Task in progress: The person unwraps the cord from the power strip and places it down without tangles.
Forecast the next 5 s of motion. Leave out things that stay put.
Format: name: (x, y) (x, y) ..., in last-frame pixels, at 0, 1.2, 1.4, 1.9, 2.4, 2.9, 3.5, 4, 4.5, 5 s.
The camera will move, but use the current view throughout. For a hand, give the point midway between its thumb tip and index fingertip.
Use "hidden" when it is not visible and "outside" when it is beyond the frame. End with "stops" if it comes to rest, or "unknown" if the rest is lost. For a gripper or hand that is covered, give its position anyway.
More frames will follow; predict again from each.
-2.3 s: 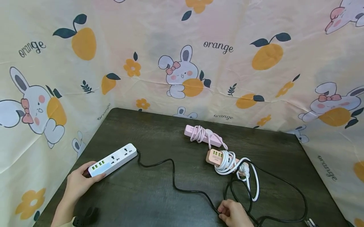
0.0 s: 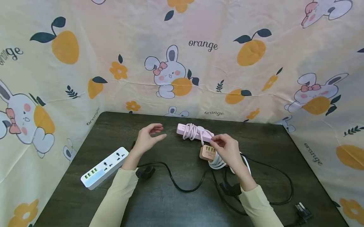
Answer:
pink power strip with pink cord: (195, 133) (194, 132) (194, 132) (194, 135) (193, 134) (187, 130) (186, 136) (186, 143) (187, 147) (184, 144)
left hand: (163, 130) (180, 126) (182, 127) (185, 135) (184, 135) (177, 132) (177, 138) (178, 145) (178, 149) (175, 149)
right hand: (212, 142) (203, 131) (203, 131) (204, 132) (206, 131) (202, 124) (197, 128) (195, 137) (196, 144) (199, 141)

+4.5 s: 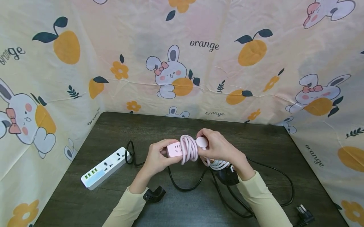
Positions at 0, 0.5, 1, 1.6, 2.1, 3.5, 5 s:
pink power strip with pink cord: (188, 148) (185, 145) (180, 138) (181, 142) (172, 132) (160, 129) (175, 133)
left hand: (180, 150) (176, 149) (165, 144) (167, 147) (158, 139) (144, 136) (157, 139)
right hand: (197, 145) (201, 142) (213, 141) (249, 129) (244, 150) (331, 173) (275, 192)

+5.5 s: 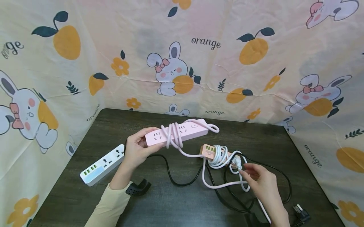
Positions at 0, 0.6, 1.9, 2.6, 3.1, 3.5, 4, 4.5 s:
pink power strip with pink cord: (177, 133) (178, 133) (173, 138) (174, 137) (173, 143) (162, 128) (156, 125) (158, 126)
left hand: (159, 138) (160, 138) (155, 140) (155, 139) (155, 145) (144, 134) (138, 132) (140, 132)
right hand: (242, 170) (197, 156) (223, 145) (219, 137) (260, 126) (272, 159) (258, 172) (249, 184)

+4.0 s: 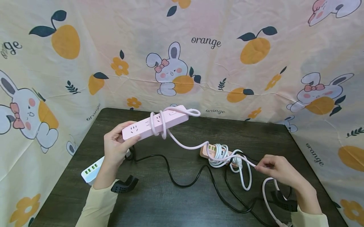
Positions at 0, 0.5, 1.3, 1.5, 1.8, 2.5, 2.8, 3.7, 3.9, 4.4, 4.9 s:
pink power strip with pink cord: (156, 124) (158, 125) (160, 125) (161, 125) (162, 127) (163, 133) (162, 134) (161, 138) (159, 138) (138, 124) (120, 136)
left hand: (138, 130) (140, 130) (142, 131) (142, 131) (143, 133) (144, 136) (143, 137) (140, 139) (140, 139) (121, 130) (103, 137)
right hand: (257, 171) (249, 183) (231, 172) (212, 158) (185, 145) (189, 135) (208, 125) (214, 125) (233, 113) (268, 130) (292, 129)

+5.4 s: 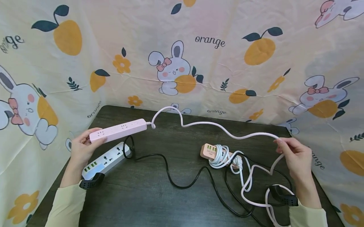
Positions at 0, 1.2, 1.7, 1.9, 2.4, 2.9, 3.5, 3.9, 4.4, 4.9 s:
pink power strip with pink cord: (118, 131) (114, 136) (116, 138) (117, 139) (121, 138) (129, 139) stops
left hand: (102, 134) (99, 139) (102, 143) (103, 144) (103, 139) (152, 135) (193, 141) (203, 145) (207, 147) (210, 151)
right hand: (277, 141) (208, 161) (206, 165) (206, 165) (214, 159) (228, 151) (231, 153) (229, 152) stops

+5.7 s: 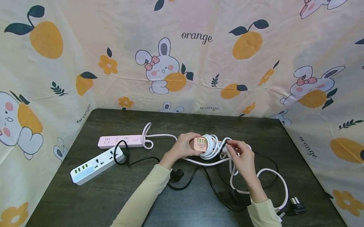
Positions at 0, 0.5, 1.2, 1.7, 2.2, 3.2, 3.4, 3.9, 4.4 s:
peach power strip with white cord: (211, 146) (205, 135) (203, 135) (185, 121) (180, 123) (188, 129) (190, 130) (191, 133) (191, 134)
left hand: (202, 145) (196, 139) (191, 138) (174, 124) (168, 125) (175, 130) (177, 132) (178, 134) (179, 136)
right hand: (228, 144) (228, 139) (225, 134) (224, 144) (217, 143) (215, 123) (208, 124) (208, 128) (209, 130)

